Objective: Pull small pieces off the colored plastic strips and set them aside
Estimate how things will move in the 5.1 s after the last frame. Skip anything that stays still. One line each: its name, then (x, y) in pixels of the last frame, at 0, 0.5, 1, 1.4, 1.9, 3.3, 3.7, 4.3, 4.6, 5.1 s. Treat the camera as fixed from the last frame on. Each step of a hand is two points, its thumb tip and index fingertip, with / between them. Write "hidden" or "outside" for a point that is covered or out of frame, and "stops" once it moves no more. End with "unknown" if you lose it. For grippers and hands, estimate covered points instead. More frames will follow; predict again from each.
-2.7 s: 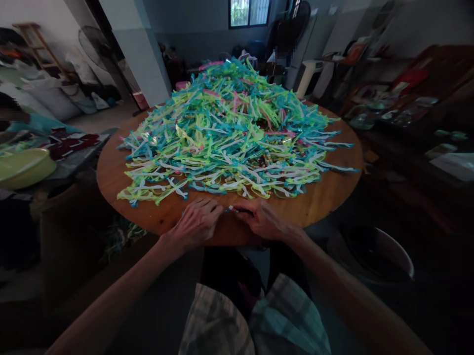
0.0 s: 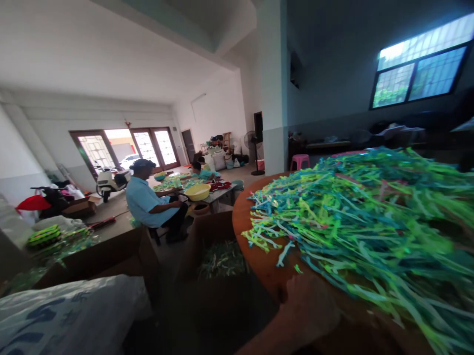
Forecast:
lime green plastic strip: hidden (344, 303) (358, 311) (364, 315) (367, 325) hidden hidden hidden hidden hidden
blue and white plastic strip: (285, 252) (285, 252) (285, 252) (285, 252) (285, 252) hidden hidden hidden (328, 303) (341, 317)
left hand: (332, 291)/(324, 280) (325, 308)/(343, 302) (348, 308)/(345, 313) (359, 314)/(350, 320) (345, 315)/(347, 327) (308, 250)/(299, 246) (296, 250)/(295, 245) (303, 297)/(311, 301) (319, 304)/(322, 309) (330, 316)/(332, 322)

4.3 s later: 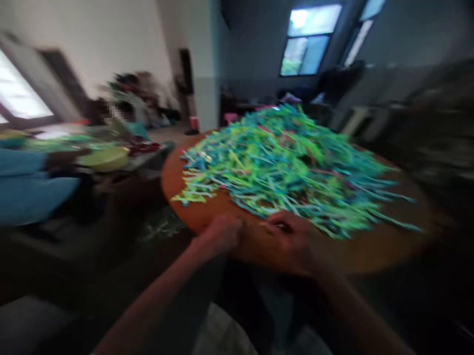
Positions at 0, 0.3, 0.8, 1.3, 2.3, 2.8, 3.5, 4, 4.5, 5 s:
blue and white plastic strip: hidden (256, 232) (265, 238) (267, 237) hidden hidden hidden hidden hidden hidden
blue plastic strip: hidden hidden hidden hidden hidden (243, 214) (265, 222) stops
left hand: (238, 235)/(244, 235) (249, 235)/(251, 237) (256, 240)/(257, 243) (260, 241)/(259, 246) unknown
right hand: (263, 222)/(262, 222) (273, 241)/(268, 244) (277, 243)/(268, 240) (277, 244)/(267, 238) (267, 215)/(263, 211) (260, 231)/(250, 221) (301, 196)/(297, 194) (310, 209)/(310, 211) outside (448, 254)/(425, 246)

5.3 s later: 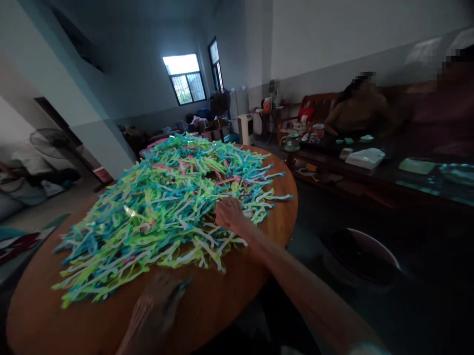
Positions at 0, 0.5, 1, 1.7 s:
blue plastic strip: (182, 287) (180, 288) (180, 299) (188, 299)
left hand: (181, 286)/(185, 285) (175, 294)/(178, 300) (174, 308)/(182, 305) (178, 313)/(186, 310)
right hand: (219, 214)/(218, 212) (218, 220)/(217, 219) (196, 296)/(194, 298) (198, 302)/(190, 300)

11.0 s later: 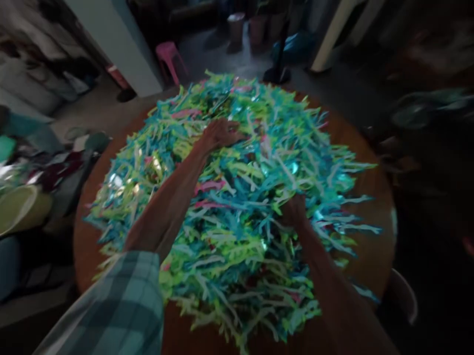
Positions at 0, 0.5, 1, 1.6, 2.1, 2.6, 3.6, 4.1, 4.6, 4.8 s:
heap of colored plastic strips: (226, 192) (246, 194) (201, 300) stops
lime green plastic strip: hidden hidden hidden outside (204, 354) (190, 351) outside outside outside outside
left hand: (244, 136)/(233, 129) (244, 155)/(228, 144) outside/(226, 310) outside outside/(204, 348) (184, 353)/(188, 341) outside outside outside outside
right hand: (273, 200)/(270, 197) (288, 182)/(287, 193) (298, 306)/(308, 299) outside/(249, 348) outside/(228, 340) outside/(230, 337) outside outside outside outside

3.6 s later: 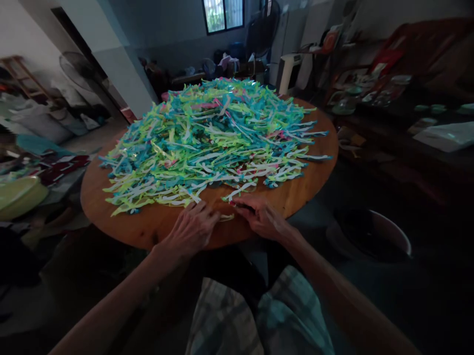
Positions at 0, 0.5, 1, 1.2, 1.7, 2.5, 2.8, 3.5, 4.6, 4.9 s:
lime green plastic strip: (224, 217) (225, 211) (226, 214) (225, 216) (212, 234) hidden hidden hidden hidden hidden
lime green plastic strip: hidden hidden hidden hidden hidden (238, 191) (233, 199) (224, 220) (224, 216) (223, 215)
left hand: (209, 221)/(218, 218) (219, 216)/(227, 212) (221, 218)/(221, 220) (220, 219)/(217, 225) (200, 238)/(205, 245) (228, 208)/(236, 205) (221, 210)/(229, 206) (219, 229)/(219, 222) (215, 222)/(219, 225) (213, 220)/(217, 223)
right hand: (236, 208)/(230, 208) (236, 208)/(229, 206) (236, 214)/(228, 210) (235, 217)/(227, 213) (220, 237)/(215, 246) (247, 207)/(240, 202) (244, 197)/(244, 200) (231, 195)/(231, 198) (239, 211)/(231, 210) (237, 215)/(227, 213)

